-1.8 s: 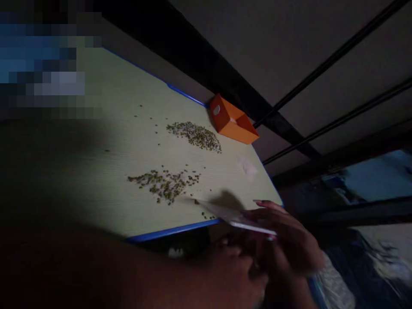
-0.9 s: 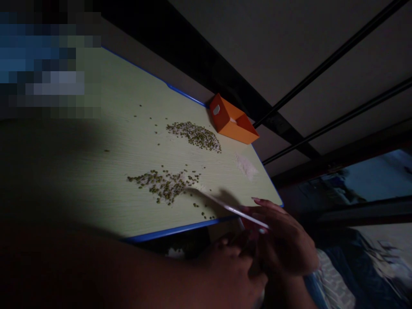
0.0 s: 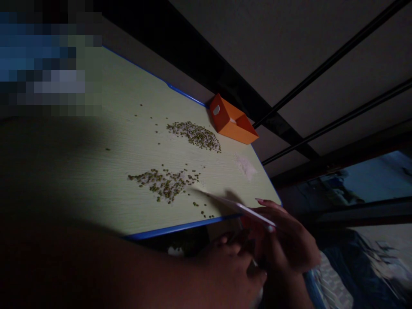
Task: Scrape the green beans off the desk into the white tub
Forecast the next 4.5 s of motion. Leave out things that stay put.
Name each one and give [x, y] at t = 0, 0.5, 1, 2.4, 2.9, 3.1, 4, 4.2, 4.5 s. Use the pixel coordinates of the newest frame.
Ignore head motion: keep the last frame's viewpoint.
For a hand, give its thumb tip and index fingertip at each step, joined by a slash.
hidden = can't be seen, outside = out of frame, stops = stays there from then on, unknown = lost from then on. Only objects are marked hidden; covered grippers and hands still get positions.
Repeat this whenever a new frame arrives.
white plastic scraper: [239, 207] [235, 192] [233, 196] [233, 189] [225, 184] [228, 182] [230, 192] [242, 191] [239, 188]
right hand: [264, 225]/[258, 220] [252, 207]/[252, 203] [252, 211]/[252, 207] [251, 204]/[250, 198] [243, 203]/[240, 201] [245, 201]/[241, 200] [252, 204]/[247, 200] [263, 202]/[263, 200] [260, 193]/[262, 194]

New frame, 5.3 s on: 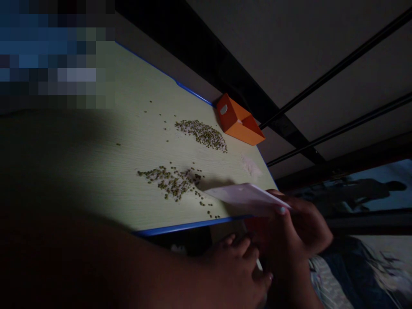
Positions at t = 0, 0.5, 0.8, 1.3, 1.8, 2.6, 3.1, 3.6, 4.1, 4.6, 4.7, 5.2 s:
white plastic scraper: [246, 198] [249, 206] [242, 202] [241, 202] [240, 207] [242, 193] [239, 202] [235, 196] [234, 196] [236, 197] [233, 196] [234, 209]
right hand: [273, 206]/[274, 207] [275, 216]/[274, 214] [271, 213]/[269, 212] [268, 213]/[266, 212] [270, 218]/[266, 218] [264, 204]/[264, 202] [266, 215]/[263, 212] [261, 206]/[260, 207] [261, 206]/[260, 208] [266, 204]/[266, 205] [263, 203]/[262, 203] [266, 210]/[264, 211]

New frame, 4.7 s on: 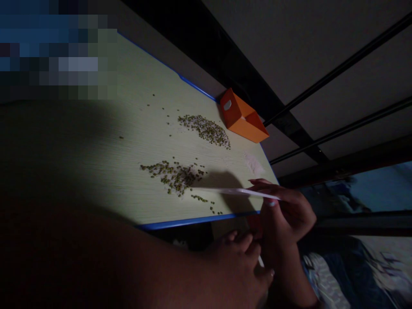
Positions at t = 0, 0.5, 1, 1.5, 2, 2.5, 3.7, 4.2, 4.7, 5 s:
white plastic scraper: [237, 192] [237, 205] [223, 184] [225, 192] [264, 193] [231, 205] [237, 163] [239, 156] [245, 155] [254, 156]
left hand: [266, 293]/[272, 274] [271, 295]/[277, 276] [274, 298]/[273, 282] [272, 297]/[274, 281] [272, 295]/[269, 248] [253, 293]/[254, 257] [242, 272]/[247, 245] [242, 275]/[250, 244] [241, 275]/[256, 244] [239, 278]/[262, 247]
right hand: [268, 199]/[266, 200] [270, 207]/[268, 208] [241, 170]/[242, 172] [243, 174]/[245, 177] [284, 190]/[286, 193] [257, 233]/[251, 226] [249, 182]/[239, 179] [240, 171]/[235, 169] [244, 169]/[240, 168] [256, 164]/[253, 167]

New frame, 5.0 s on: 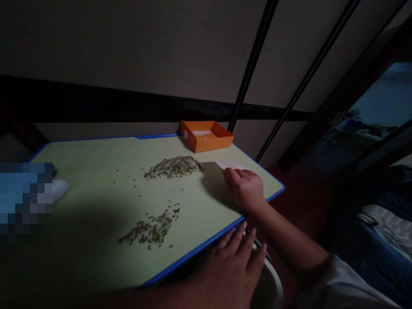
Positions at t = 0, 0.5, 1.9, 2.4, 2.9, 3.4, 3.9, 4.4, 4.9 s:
white plastic scraper: [222, 167] [200, 159] [190, 179] [202, 182] [196, 185] [201, 187] [204, 192] stops
left hand: [258, 292]/[267, 248] [262, 286]/[268, 247] [265, 289]/[269, 250] [263, 286]/[269, 249] [266, 286]/[269, 250] [273, 300]/[271, 252] outside/[271, 250] [280, 308]/[271, 249] [275, 297]/[272, 249]
right hand: [227, 173]/[228, 176] [206, 152]/[211, 152] [191, 164]/[198, 165] [199, 166]/[205, 166] [193, 169]/[199, 170] [198, 172]/[204, 171] [202, 177]/[208, 174] stops

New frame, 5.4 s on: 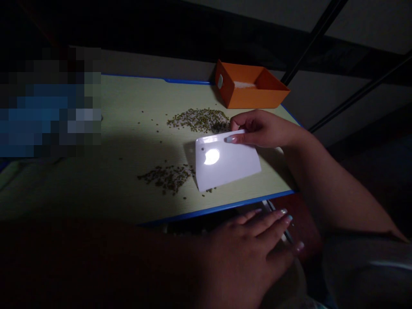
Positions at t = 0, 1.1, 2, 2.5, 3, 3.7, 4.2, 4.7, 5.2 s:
white plastic scraper: [227, 160] [223, 179] [225, 166] [229, 161] [217, 167] [225, 134] [204, 144] [229, 144] [237, 139]
left hand: [287, 281]/[299, 248] outside/[311, 282] outside/[307, 283] outside/[308, 286] [284, 303]/[310, 282] [281, 302]/[308, 284] [283, 300]/[305, 279] [291, 303]/[314, 280] [290, 302]/[309, 280]
right hand: [228, 144]/[241, 141] [230, 167]/[246, 161] [234, 155]/[247, 155] [239, 147]/[253, 151] [224, 156]/[238, 157] [238, 114]/[253, 127] [206, 126]/[218, 136] [232, 120]/[240, 131] [236, 120]/[249, 128]

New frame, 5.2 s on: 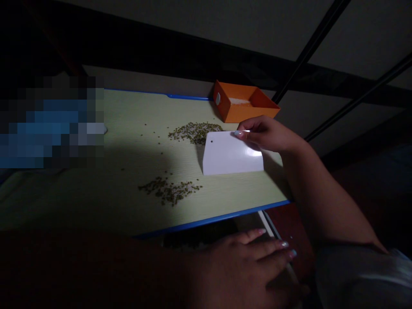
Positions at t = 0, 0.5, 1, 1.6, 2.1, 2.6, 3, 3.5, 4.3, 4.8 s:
white plastic scraper: [233, 153] [226, 161] [226, 171] [230, 171] [232, 177] [226, 179] [226, 180] [222, 182] [227, 174] [228, 165]
right hand: [232, 136]/[244, 143] [226, 142]/[239, 150] [227, 151]/[237, 157] [228, 150]/[239, 157] [229, 155]/[242, 161] [226, 160]/[237, 163] [225, 159]/[236, 163] [222, 162]/[233, 165] [225, 155]/[237, 161] [232, 142]/[245, 151]

